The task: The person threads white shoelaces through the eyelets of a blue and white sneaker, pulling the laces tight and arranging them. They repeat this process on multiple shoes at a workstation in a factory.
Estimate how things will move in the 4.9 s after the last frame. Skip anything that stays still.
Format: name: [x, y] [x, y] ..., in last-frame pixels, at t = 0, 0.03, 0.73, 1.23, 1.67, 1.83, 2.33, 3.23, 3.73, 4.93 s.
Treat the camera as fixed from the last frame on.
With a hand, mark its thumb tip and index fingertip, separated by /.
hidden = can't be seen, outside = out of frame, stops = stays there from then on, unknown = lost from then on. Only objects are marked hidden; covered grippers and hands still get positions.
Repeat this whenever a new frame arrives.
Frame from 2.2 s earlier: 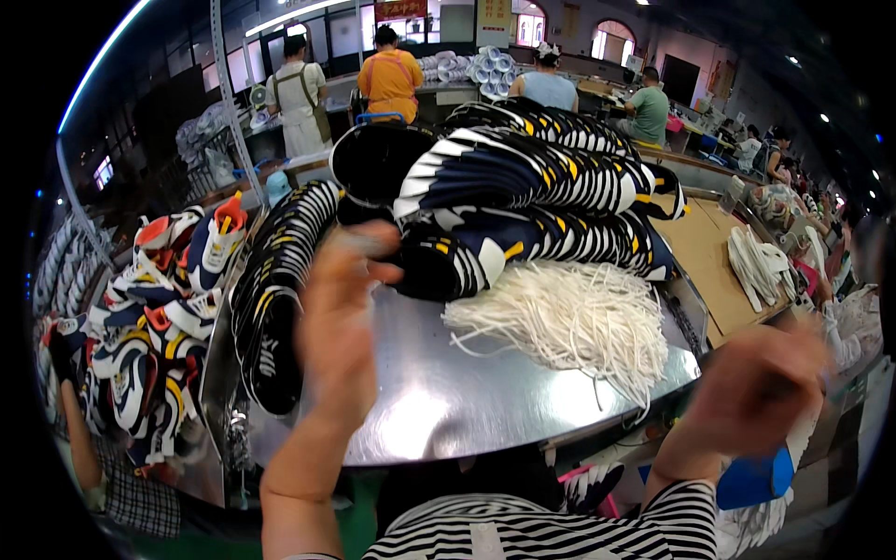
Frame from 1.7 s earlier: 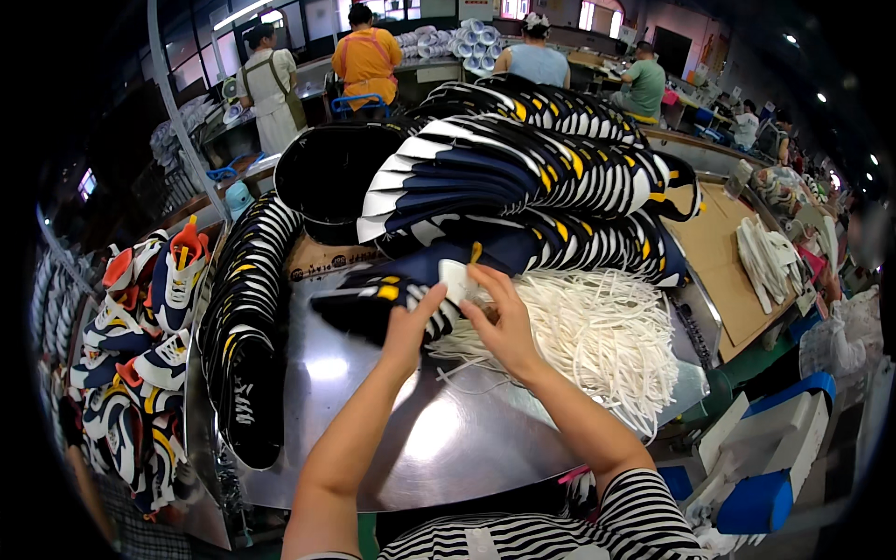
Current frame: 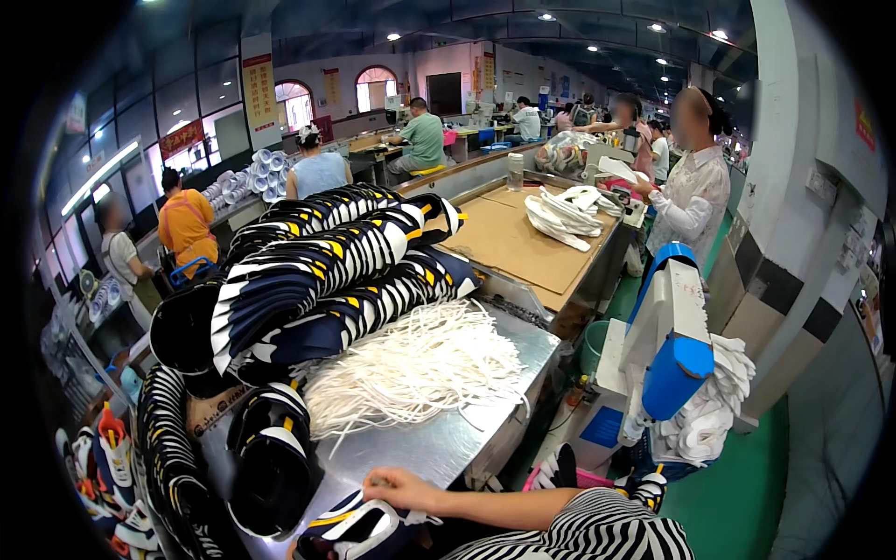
navy, white and yellow sneaker upper: [357, 529] [353, 530] [336, 517] [317, 514] [321, 521] [323, 520] [326, 528] [314, 515] [315, 510] [333, 509]
white shoelace: [417, 518] [416, 520] [391, 527] [371, 531] [365, 533] [368, 533] [374, 538] [380, 535] [370, 533] [371, 499]
small metal lacing hook tool: hidden hidden hidden [367, 503] [366, 506] [368, 505] [362, 488] [354, 460] [379, 501] [366, 475]
left hand: [310, 500]/[328, 494] [307, 499]/[326, 493] [310, 513]/[335, 506] [334, 515]/[345, 508] [342, 520]/[343, 514] [345, 519]/[346, 512] [349, 530]/[349, 523] [323, 517]/[316, 509] [349, 527]/[336, 523] [371, 508]/[359, 504]
right hand: [362, 492]/[363, 493] [357, 499]/[359, 498] [333, 496]/[330, 494] [354, 513]/[356, 515] [361, 512]/[360, 508] [362, 510]/[362, 507] [360, 513]/[355, 502] [342, 487]/[343, 463] [364, 515]/[366, 511] [352, 484]/[350, 479]

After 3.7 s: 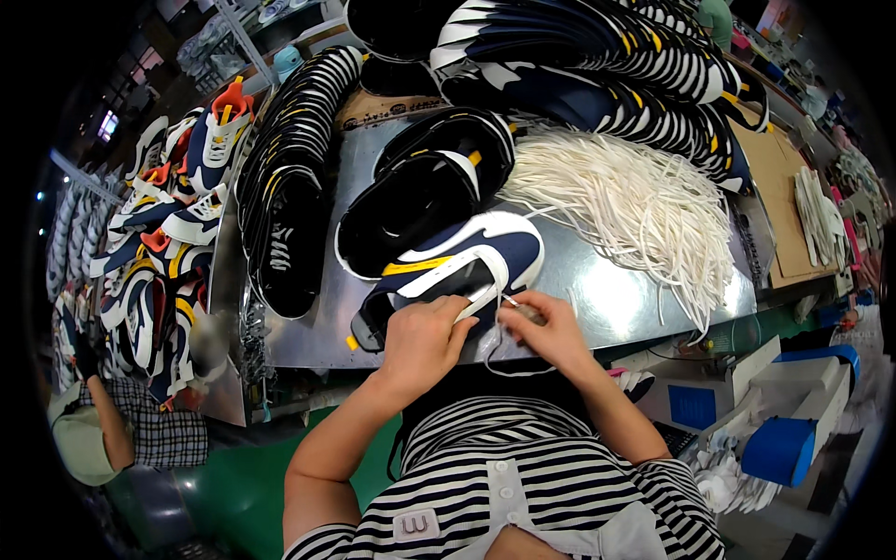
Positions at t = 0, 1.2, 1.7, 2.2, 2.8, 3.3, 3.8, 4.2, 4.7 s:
navy, white and yellow sneaker upper: [455, 277] [476, 288] [503, 291] [500, 293] [493, 299] [483, 275] [476, 288] [480, 284] [507, 290]
white shoelace: [494, 343] [525, 306] [533, 288] [521, 295] [548, 348] [506, 344] [500, 346] [508, 342] [527, 308]
small metal lacing hook tool: [526, 311] [545, 279] [554, 329] [528, 323] [590, 273] [593, 277] [577, 286] [586, 286] [608, 286]
left hand: [477, 321]/[467, 306] [519, 317]/[507, 301] [524, 293]/[511, 296] [514, 318]/[512, 306] [502, 354]/[521, 343] [490, 318]/[491, 312] [475, 305]/[472, 296] [422, 281]/[424, 275] [478, 322]/[486, 317]
right hand: [499, 314]/[501, 310] [523, 278]/[524, 270] [542, 328]/[547, 325] [530, 324]/[539, 321] [578, 281]/[573, 264] [549, 293]/[562, 266] [541, 293]/[556, 280] [555, 293]/[568, 281] [583, 289]/[595, 275]

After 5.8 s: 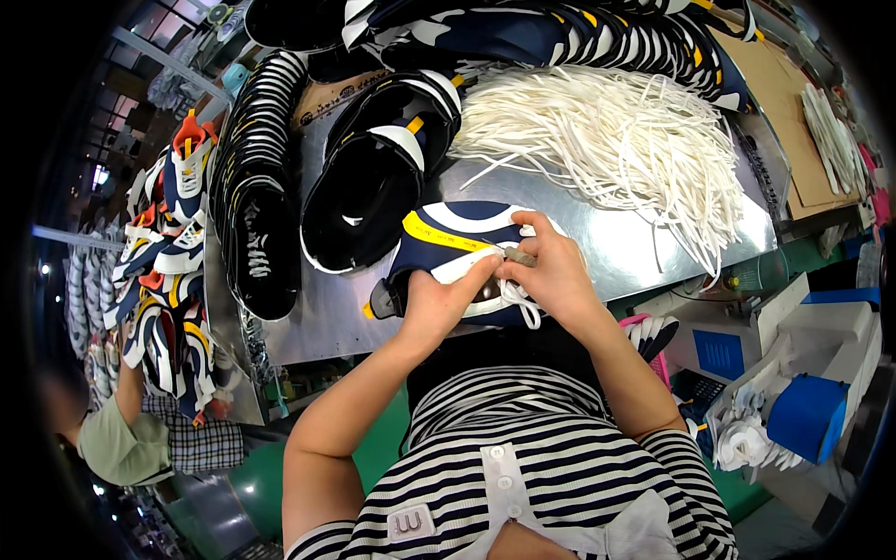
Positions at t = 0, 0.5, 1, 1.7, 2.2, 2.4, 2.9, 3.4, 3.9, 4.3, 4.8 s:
navy, white and yellow sneaker upper: [469, 259] [474, 260] [472, 261] [470, 256] [465, 279] [463, 277] [479, 269] [469, 262] [468, 269] [472, 275] [451, 286]
white shoelace: [521, 297] [513, 297] [515, 296] [512, 290] [408, 283] [493, 280] [503, 271] [488, 269] [493, 282] [484, 293] [493, 300]
small metal lacing hook tool: [518, 256] [531, 268] [526, 269] [518, 231] [513, 208] [523, 201] [522, 304] [538, 297] [555, 288] [503, 287] [492, 259]
left hand: [491, 259]/[487, 249] [494, 262]/[485, 249] [483, 267]/[479, 257] [489, 265]/[480, 243] [231, 361]/[220, 347] [485, 321]/[480, 315] [487, 294]/[468, 284] [486, 306]/[474, 292] [478, 311]/[471, 305] [483, 325]/[478, 317] [478, 288]/[444, 257]
right hand: [496, 271]/[516, 222] [519, 269]/[525, 264] [516, 270]/[523, 273] [508, 228]/[511, 216] [515, 216]/[521, 208] [523, 209]/[523, 198] [518, 308]/[520, 298] [497, 288]/[507, 280] [531, 297]/[536, 280] [492, 293]/[482, 273] [469, 269]/[472, 263]

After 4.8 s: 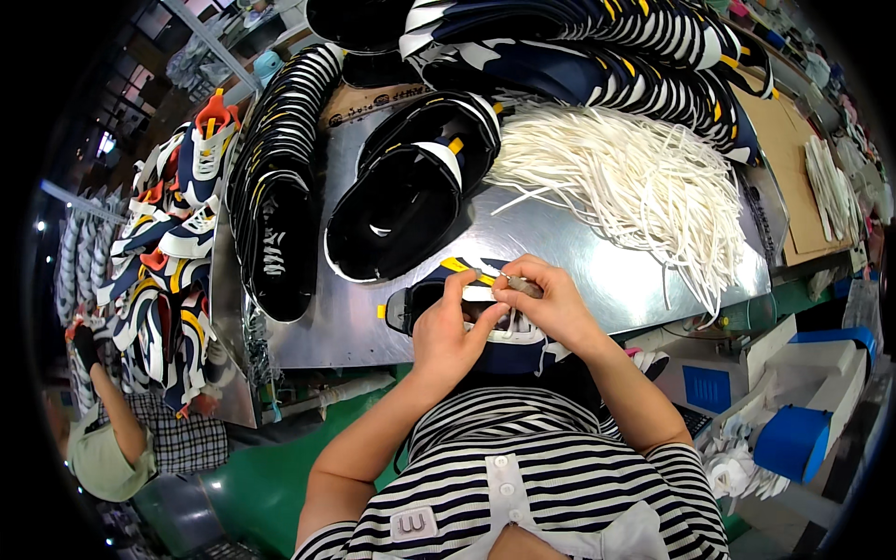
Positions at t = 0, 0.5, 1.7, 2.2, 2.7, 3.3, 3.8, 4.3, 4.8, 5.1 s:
navy, white and yellow sneaker upper: [476, 308] [483, 306] [493, 288] [513, 268] [522, 265] [502, 279] [508, 278] [507, 278] [508, 282] [498, 288]
white shoelace: [515, 325] [511, 319] [522, 293] [538, 290] [549, 316] [536, 284] [549, 283] [542, 282] [547, 292] [536, 320]
small metal lacing hook tool: [521, 286] [531, 307] [564, 315] [574, 316] [571, 340] [569, 274] [587, 295] [568, 330] [607, 307] [629, 293]
left hand: [504, 312]/[471, 279] [494, 308]/[473, 285] [504, 326]/[501, 301] [524, 313]/[524, 299] [520, 317]/[528, 296] [517, 303]/[519, 285] [530, 307]/[514, 298] [529, 306]/[512, 296] [529, 318]/[525, 312] [515, 331]/[510, 326]
right hand: [499, 293]/[499, 288] [523, 310]/[529, 297] [538, 322]/[547, 311] [546, 312]/[543, 312] [575, 349]/[542, 360] [549, 271]/[553, 262] [567, 295]/[577, 279] [561, 332]/[571, 322] [539, 314]/[549, 311] [614, 293]/[619, 277]

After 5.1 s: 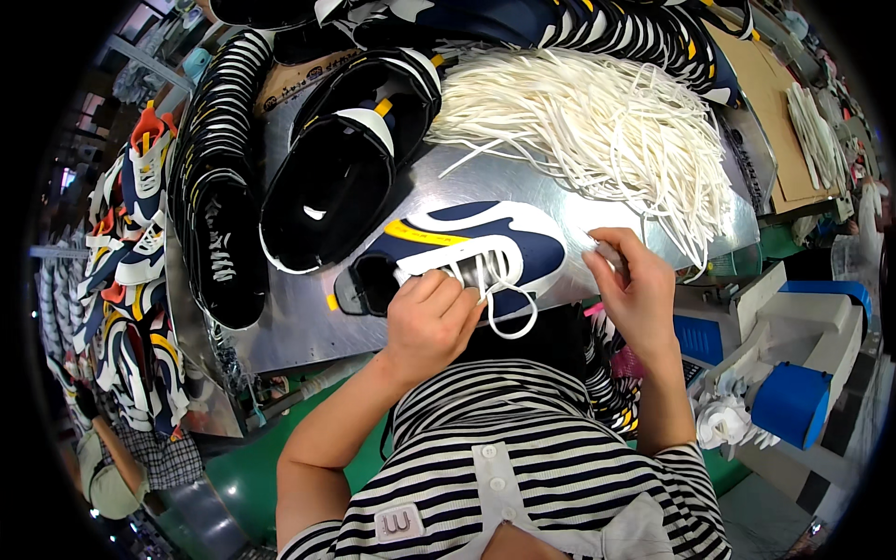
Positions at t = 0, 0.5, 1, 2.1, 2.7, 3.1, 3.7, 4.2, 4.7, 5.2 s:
navy, white and yellow sneaker upper: [455, 259] [457, 267] [453, 281] [445, 276] [452, 280] [452, 281] [452, 279] [456, 279] [470, 263] [459, 264]
white shoelace: [501, 291] [504, 302] [485, 287] [481, 289] [480, 296] [484, 292] [477, 285] [485, 285] [473, 274] [476, 271]
small metal lacing hook tool: [606, 253] [504, 253] [511, 246] [496, 268] [484, 271] [500, 278] [505, 273] [510, 269] [506, 290] [503, 308]
left hand: [479, 305]/[473, 301] [479, 308]/[476, 303] [465, 298]/[431, 246] [463, 276]/[441, 241] [464, 281]/[436, 243] [467, 283]/[440, 245] [446, 284]/[428, 242] [463, 283]/[449, 240] [459, 242]/[444, 217] [454, 314]/[443, 294]
right hand: [589, 254]/[594, 235] [488, 273]/[486, 250] [481, 264]/[481, 246] [491, 277]/[498, 265] [485, 276]/[492, 266] [496, 286]/[507, 276] [521, 252]/[523, 244] [496, 276]/[490, 259] [462, 343]/[455, 336] [479, 314]/[479, 306]

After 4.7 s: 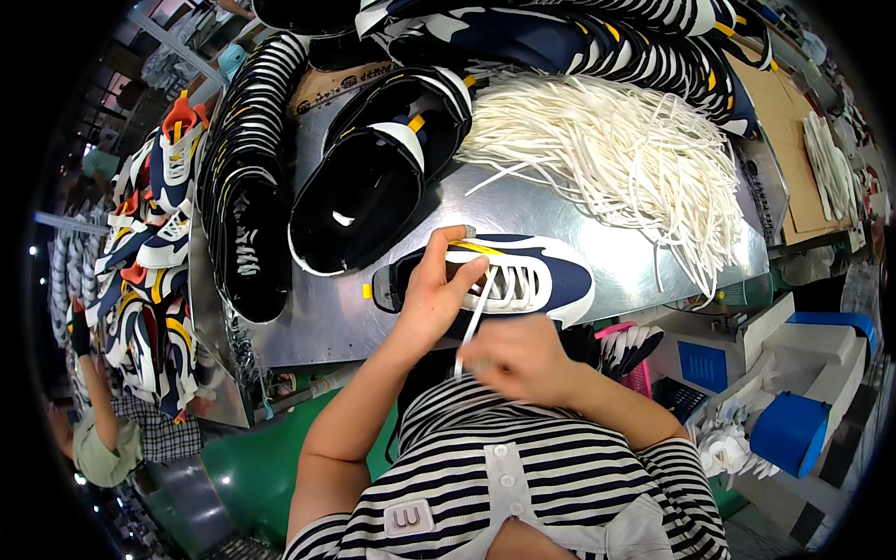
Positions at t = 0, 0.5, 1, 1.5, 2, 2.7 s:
small metal lacing hook tool: [520, 307] [516, 325] [516, 321] [524, 320] [562, 294] [611, 259]
left hand: [479, 260]/[465, 235] [469, 328]/[461, 308] [473, 327]/[464, 311] [486, 317]/[471, 303] [493, 333]/[493, 313] [466, 347]/[461, 328]
right hand: [476, 355]/[470, 348] [493, 329]/[493, 321] [491, 319]/[494, 323] [506, 321]/[514, 315] [499, 319]/[508, 317] [599, 255]/[597, 247]

